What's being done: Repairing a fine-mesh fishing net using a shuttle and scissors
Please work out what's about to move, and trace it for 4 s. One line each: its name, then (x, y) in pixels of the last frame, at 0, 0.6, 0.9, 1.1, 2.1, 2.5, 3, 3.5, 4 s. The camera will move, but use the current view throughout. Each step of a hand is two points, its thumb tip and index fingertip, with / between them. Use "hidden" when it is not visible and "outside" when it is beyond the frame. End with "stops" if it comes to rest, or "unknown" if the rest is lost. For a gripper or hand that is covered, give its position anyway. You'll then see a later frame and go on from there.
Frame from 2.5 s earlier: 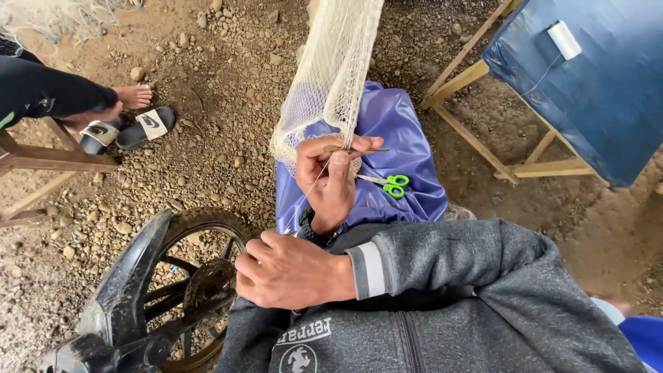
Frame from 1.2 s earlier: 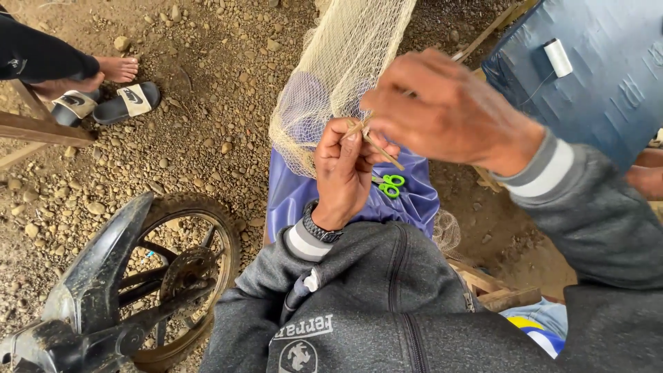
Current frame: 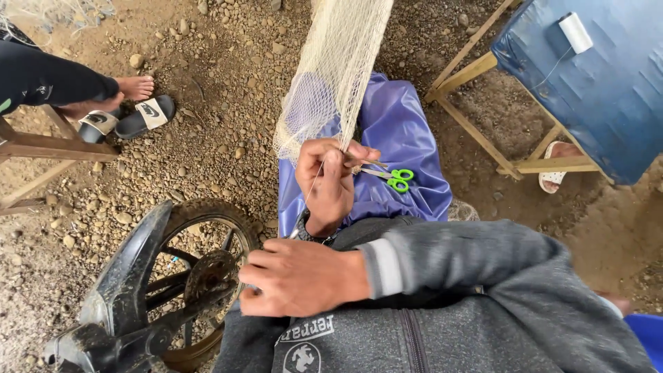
cream fine-mesh fishing net: (331, 75) (330, 75) (327, 76) (326, 77) (325, 65) (330, 65) (331, 44) (312, 99) (332, 67)
pointed wooden netting shuttle: hidden (429, 85) (423, 93) (426, 91) (345, 113) (353, 112) (351, 122) (340, 66) (386, 97)
short flat gauge stick: (360, 160) (367, 147) (365, 146) (364, 144) hidden hidden hidden (364, 136) hidden
left hand: (331, 156)/(340, 150) (340, 139)/(348, 140) (338, 139)/(346, 140) (336, 138)/(346, 140) (330, 115)/(337, 115) (339, 119)/(344, 119) (340, 132)/(343, 122) (352, 140)/(359, 132) (343, 142)/(347, 129)
right hand: (248, 295)/(260, 294) (370, 83)/(387, 108) (369, 84)/(393, 108) (369, 91)/(401, 113) (349, 120)/(340, 118) (357, 130)/(357, 117) (329, 93)/(359, 104) outside/(343, 22) (360, 149)/(356, 162)

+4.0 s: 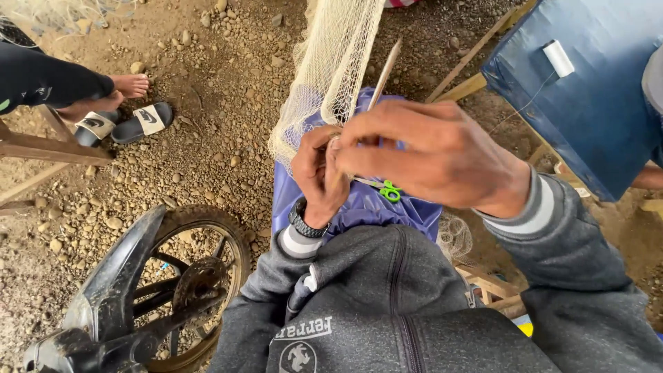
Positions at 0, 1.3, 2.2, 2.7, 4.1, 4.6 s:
cream fine-mesh fishing net: (326, 75) (330, 81) (344, 87) (328, 74) (326, 69) (323, 74)
pointed wooden netting shuttle: (375, 99) hidden hidden (393, 178) (422, 79) (382, 105)
short flat gauge stick: hidden (354, 152) (356, 145) (357, 141) (360, 139) (362, 143)
left hand: (335, 146)/(340, 133) (339, 151)/(346, 145) (351, 168)/(353, 162) (341, 130)/(345, 133) (346, 138)/(351, 137) (345, 136)/(349, 132)
right hand: (350, 148)/(346, 159) (463, 195)/(463, 219) (331, 208)/(329, 208) (373, 161)/(359, 150) (399, 84)/(409, 109) (365, 126)/(347, 107)

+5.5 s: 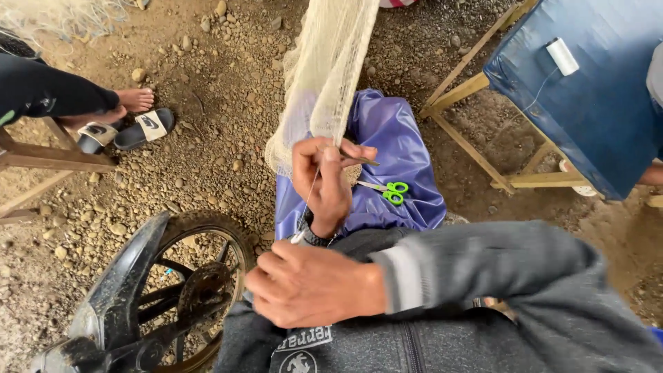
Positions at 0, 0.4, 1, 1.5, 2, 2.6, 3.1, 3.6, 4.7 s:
cream fine-mesh fishing net: (326, 81) (318, 85) (319, 91) (315, 91) (317, 92) (332, 91) (338, 102) (336, 101) (333, 92)
pointed wooden netting shuttle: (395, 90) (397, 75) (403, 74) (404, 77) (395, 87) hidden hidden hidden (428, 95)
short flat gauge stick: (354, 157) (361, 153) (363, 152) (362, 151) (364, 155) (362, 163) (355, 187) (357, 186) (373, 155)
left hand: (330, 150)/(334, 149) (335, 135)/(340, 139) (339, 140)/(348, 143) (340, 139)/(350, 141) (339, 140)/(348, 141) (344, 154)/(345, 153) (338, 190)/(339, 185) (332, 187)/(339, 181) (345, 144)/(356, 148)
right hand: (259, 291)/(278, 287) (356, 98)/(371, 116) (362, 100)/(378, 112) (369, 95)/(384, 113) (365, 111)/(367, 112) (269, 286)/(280, 281) (232, 311)/(246, 307) (242, 294)/(244, 290) (383, 98)/(392, 118)

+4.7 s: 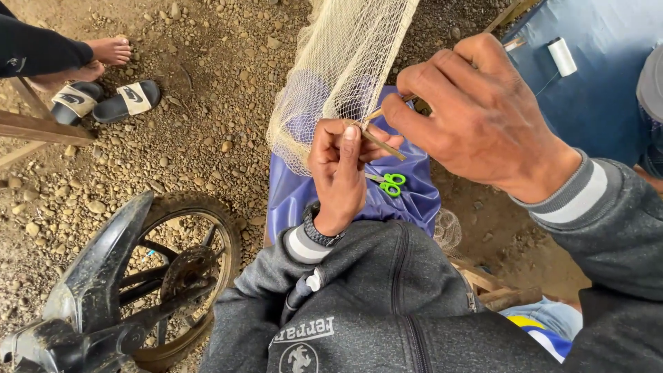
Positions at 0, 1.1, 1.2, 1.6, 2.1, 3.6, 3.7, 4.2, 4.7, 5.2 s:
cream fine-mesh fishing net: (340, 73) (338, 77) (338, 78) (339, 76) (335, 76) (337, 68) (341, 58) (323, 81) (340, 59) (342, 66)
pointed wooden netting shuttle: (443, 81) (439, 82) (439, 82) (440, 82) (434, 112) (364, 136) (369, 143) (363, 56) (401, 49) (385, 109)
left hand: (350, 130)/(360, 134) (351, 131)/(361, 134) (352, 131)/(360, 135) (351, 129)/(361, 135) (347, 128)/(358, 132) (343, 128)/(349, 120) (344, 134)/(346, 124) (351, 137)/(358, 128) (345, 136)/(351, 125) (340, 137)/(347, 132)
right hand: (395, 82)/(403, 104) (399, 79)/(401, 102) (396, 80)/(402, 103) (398, 83)/(406, 105) (404, 111)/(403, 119) (368, 94)/(373, 78) (344, 100)/(372, 120) outside/(366, 16) (370, 99)/(371, 104) (387, 146)/(359, 151)

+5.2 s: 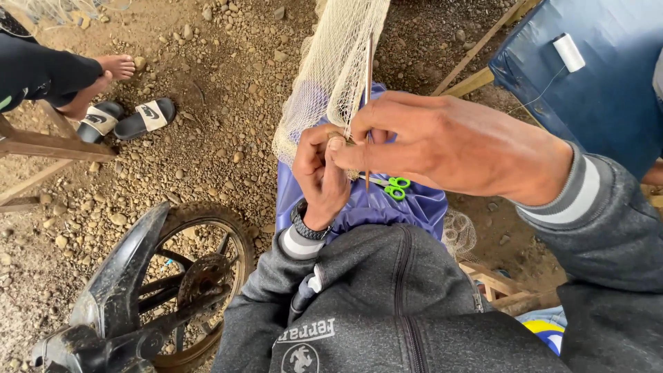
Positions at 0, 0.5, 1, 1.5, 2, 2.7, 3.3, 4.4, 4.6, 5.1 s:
cream fine-mesh fishing net: (331, 75) (338, 74) (350, 89) (344, 96) (348, 66) (325, 53) (342, 51) (327, 60) (336, 70) (351, 83)
pointed wooden netting shuttle: (369, 112) (432, 229) hidden hidden hidden (478, 77) (443, 136) (433, 255) (470, 215) (457, 108)
short flat gauge stick: hidden (361, 152) (373, 178) (366, 183) (367, 142) (352, 113) (350, 101) (357, 117) (384, 132) (400, 143)
left hand: (333, 142)/(341, 137) (342, 146)/(349, 144) (348, 171)/(358, 167) (341, 177)/(350, 170) (365, 148)/(363, 138) (328, 101)/(332, 98) (331, 95)/(334, 84) (350, 116)/(346, 110) (365, 124)/(366, 120) (395, 141)/(396, 136)
right hand: (374, 148)/(346, 153) (410, 244)/(412, 245) (338, 286)/(321, 294) (322, 293)/(304, 298) (252, 275)/(253, 269) (479, 84)/(462, 63) (429, 128)/(421, 124) (434, 259)/(410, 231) (457, 202)/(443, 201) (452, 106)/(462, 131)

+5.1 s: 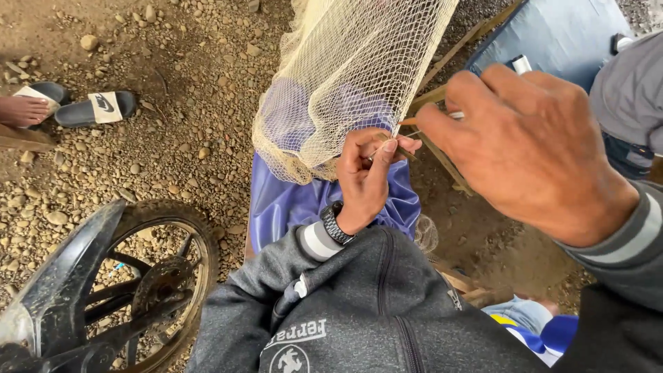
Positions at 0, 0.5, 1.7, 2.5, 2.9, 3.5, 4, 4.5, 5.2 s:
cream fine-mesh fishing net: (347, 83) (346, 87) (344, 84) (340, 68) (343, 64) (334, 61) (327, 75) (327, 79) (331, 72)
pointed wooden netting shuttle: (456, 115) (458, 107) (437, 111) (314, 328) (336, 259) (292, 265) (427, 72) (408, 87) (354, 125)
short flat gauge stick: (394, 147) (393, 151) (393, 147) (371, 135) (374, 130) (351, 146) (364, 146) (366, 146) (359, 138)
left hand: (389, 145)/(390, 140) (393, 148)/(392, 142) (384, 139)/(385, 138) (355, 122)/(354, 118) (355, 123)/(355, 120) (324, 145)/(327, 138) (339, 130)/(344, 134) (340, 130)/(348, 136) (338, 142)/(339, 133)
right hand: (450, 113)/(460, 138) (420, 125)/(435, 132) (421, 108)/(423, 113) (317, 298)/(321, 304) (319, 258)/(334, 254) (265, 300)/(277, 241) (398, 58)/(421, 88) (394, 70)/(407, 101) (327, 145)/(329, 132)

